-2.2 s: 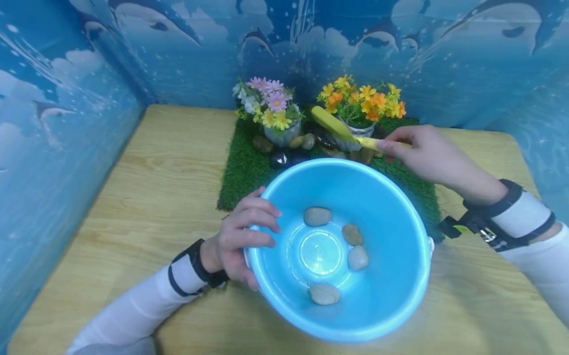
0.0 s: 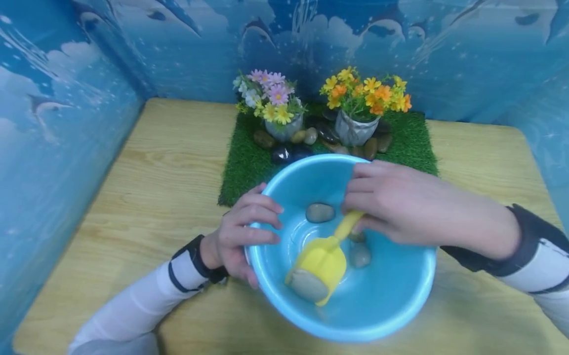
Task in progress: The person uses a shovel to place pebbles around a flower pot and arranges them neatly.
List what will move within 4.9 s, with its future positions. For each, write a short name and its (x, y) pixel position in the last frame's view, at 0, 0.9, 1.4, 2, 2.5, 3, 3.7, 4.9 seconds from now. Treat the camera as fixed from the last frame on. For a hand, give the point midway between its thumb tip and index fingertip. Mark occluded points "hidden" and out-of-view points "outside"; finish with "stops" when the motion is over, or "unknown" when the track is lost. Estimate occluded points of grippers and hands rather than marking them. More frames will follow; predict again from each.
yellow plastic toy shovel: (335, 242) (354, 175) (356, 132) (320, 143) (308, 149) (313, 138) (350, 174) (327, 210)
pale gray oval pebble: (309, 286) (302, 193) (310, 131) (287, 140) (283, 140) stops
right hand: (348, 226) (389, 165) (383, 133) (337, 145) (333, 149) (344, 139) (381, 161) (352, 209)

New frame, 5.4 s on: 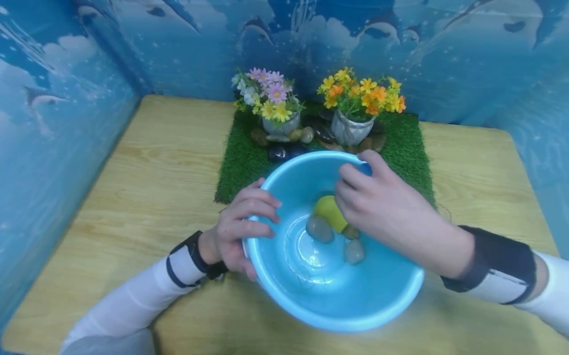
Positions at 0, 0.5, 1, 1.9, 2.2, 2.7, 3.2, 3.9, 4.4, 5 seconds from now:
yellow plastic toy shovel: (332, 210) (327, 232) (331, 243) (331, 233) (344, 212) (359, 146) (362, 142) (349, 150) (351, 148) (368, 145)
gray oblong pebble: (319, 229) (309, 276) (314, 283) (307, 280) (313, 257) (307, 157) (327, 133) (325, 133) hidden hidden
right hand: (357, 190) (341, 216) (345, 225) (344, 214) (361, 193) (388, 136) (383, 140) (372, 153) (373, 152) (402, 141)

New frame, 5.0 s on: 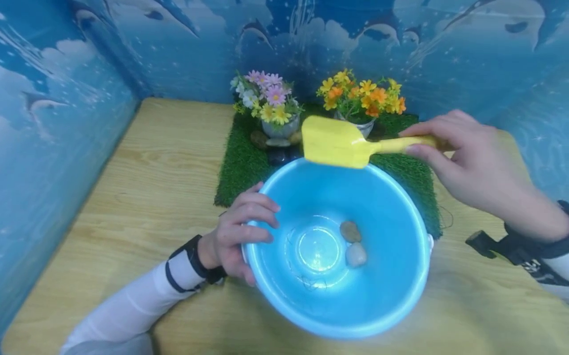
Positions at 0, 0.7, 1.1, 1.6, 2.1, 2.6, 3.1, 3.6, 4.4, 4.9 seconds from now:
yellow plastic toy shovel: (368, 148) (341, 216) (341, 230) (339, 243) (332, 241) (346, 222) (375, 158) (407, 135) (373, 158) (388, 142)
white round pebble: (356, 254) (356, 254) (356, 254) (326, 291) (324, 290) (320, 278) (325, 177) (363, 134) (344, 144) (342, 147)
right hand: (402, 143) (359, 197) (348, 211) (346, 226) (340, 227) (363, 205) (405, 147) (437, 126) (399, 156) (422, 139)

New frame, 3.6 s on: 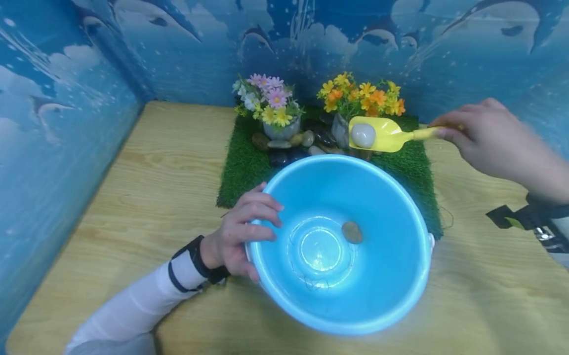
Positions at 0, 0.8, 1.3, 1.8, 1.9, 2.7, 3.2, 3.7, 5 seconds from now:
yellow plastic toy shovel: (405, 136) (373, 159) (388, 143) (357, 173) (353, 182) (343, 208) (346, 219) (341, 241) (363, 219)
white round pebble: (363, 135) (343, 145) stops
brown pebble: (352, 232) (352, 232) (352, 232) (352, 232) (352, 232) (352, 232) (351, 247) (339, 281) (319, 262)
right hand: (434, 127) (398, 157) (420, 140) (387, 157) (381, 167) (362, 195) (358, 205) (348, 226) (388, 201)

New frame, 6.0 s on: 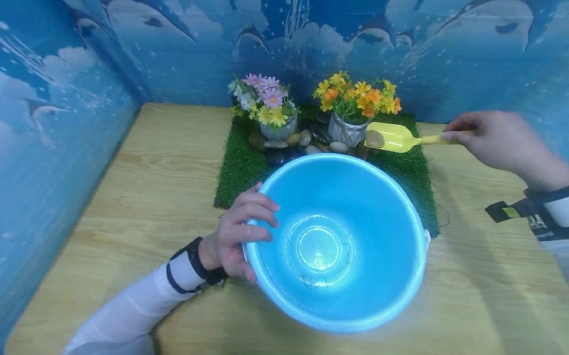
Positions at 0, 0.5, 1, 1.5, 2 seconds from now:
yellow plastic toy shovel: (415, 141) (424, 134) (428, 128) (449, 136) (473, 173)
right hand: (444, 132) (446, 131) (452, 126) (479, 138) (500, 178)

